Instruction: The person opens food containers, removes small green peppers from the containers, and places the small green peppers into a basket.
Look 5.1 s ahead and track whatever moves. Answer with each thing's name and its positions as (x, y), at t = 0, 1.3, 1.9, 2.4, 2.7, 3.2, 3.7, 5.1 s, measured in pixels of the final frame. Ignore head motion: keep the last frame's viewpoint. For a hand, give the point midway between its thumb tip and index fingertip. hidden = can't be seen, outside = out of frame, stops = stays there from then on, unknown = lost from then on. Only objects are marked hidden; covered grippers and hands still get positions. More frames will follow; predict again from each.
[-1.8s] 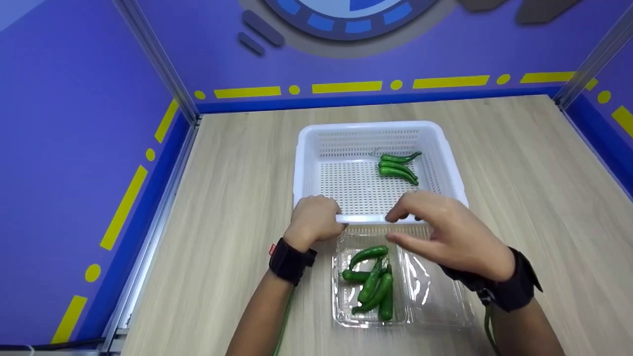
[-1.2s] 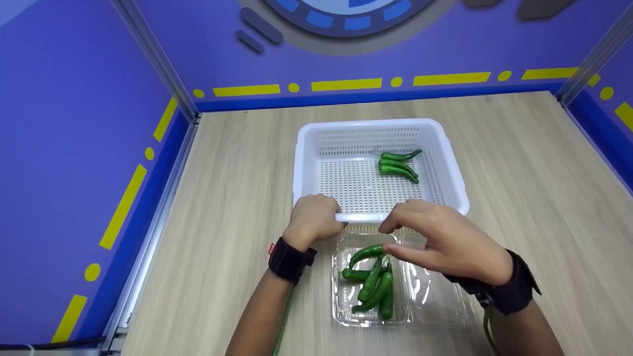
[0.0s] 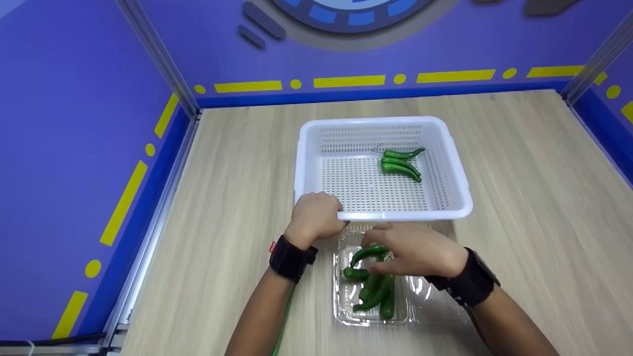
curved green pepper: (367, 251) (365, 254) (362, 254) (364, 257) (367, 262) (366, 264) (363, 265) (361, 249)
green pepper with a bent tip: (358, 274) (358, 274) (358, 269) (359, 269) (361, 279) stops

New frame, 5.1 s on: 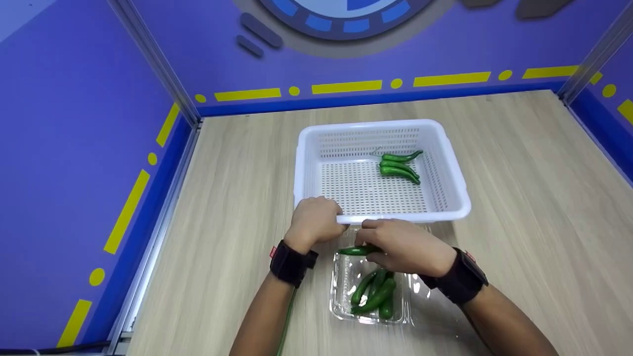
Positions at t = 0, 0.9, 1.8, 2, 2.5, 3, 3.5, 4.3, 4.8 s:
curved green pepper: (360, 251) (359, 252) (361, 249) (360, 248) (359, 245) (358, 248) (359, 242) (361, 238) (364, 234)
right hand: (370, 257) (369, 258) (367, 255) (366, 255) (363, 254) (365, 255) (364, 249) (366, 247) (369, 243)

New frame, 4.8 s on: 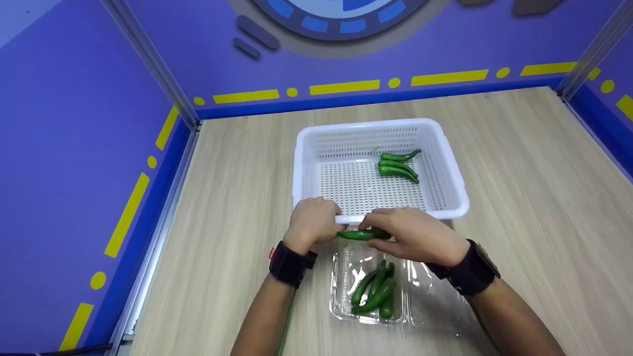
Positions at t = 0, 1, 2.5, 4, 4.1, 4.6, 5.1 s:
curved green pepper: (363, 234) (373, 222) (390, 194) (397, 197) stops
right hand: (368, 243) (377, 230) (393, 200) (405, 202) (406, 202) (409, 204) (414, 207)

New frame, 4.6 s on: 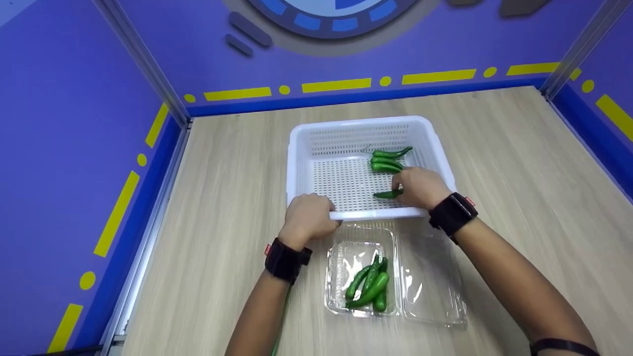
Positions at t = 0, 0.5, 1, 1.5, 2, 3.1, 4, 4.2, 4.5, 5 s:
right hand: (401, 200) (406, 203) (407, 201) (410, 203) (405, 202) (396, 193) (379, 206) (374, 212) (373, 219) (368, 237)

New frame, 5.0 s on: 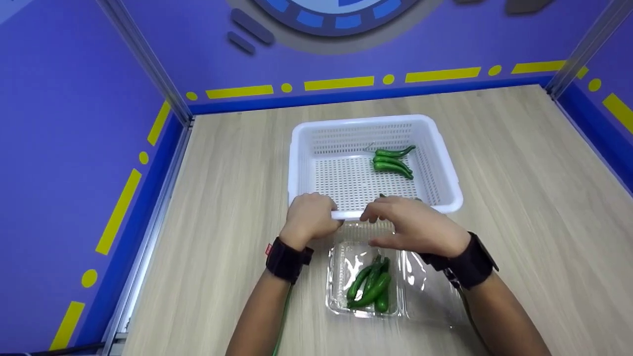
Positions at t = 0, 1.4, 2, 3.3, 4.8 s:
right hand: (370, 238) (368, 270) (371, 270) (371, 276) (370, 279)

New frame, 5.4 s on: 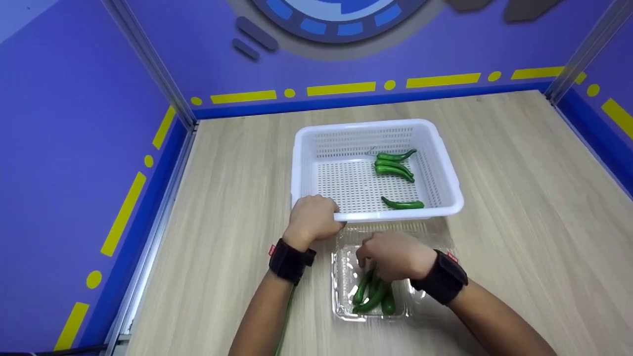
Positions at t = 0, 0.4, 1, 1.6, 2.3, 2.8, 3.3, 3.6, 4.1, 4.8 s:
pair of green peppers: (375, 292) (376, 288) (375, 287) (368, 275) (373, 264) (372, 238) (381, 224) (383, 220) (386, 215) (376, 231)
right hand: (377, 275) (382, 274) (382, 270) (382, 263) (380, 256) (380, 239) (387, 220) (388, 214) (390, 209) (383, 231)

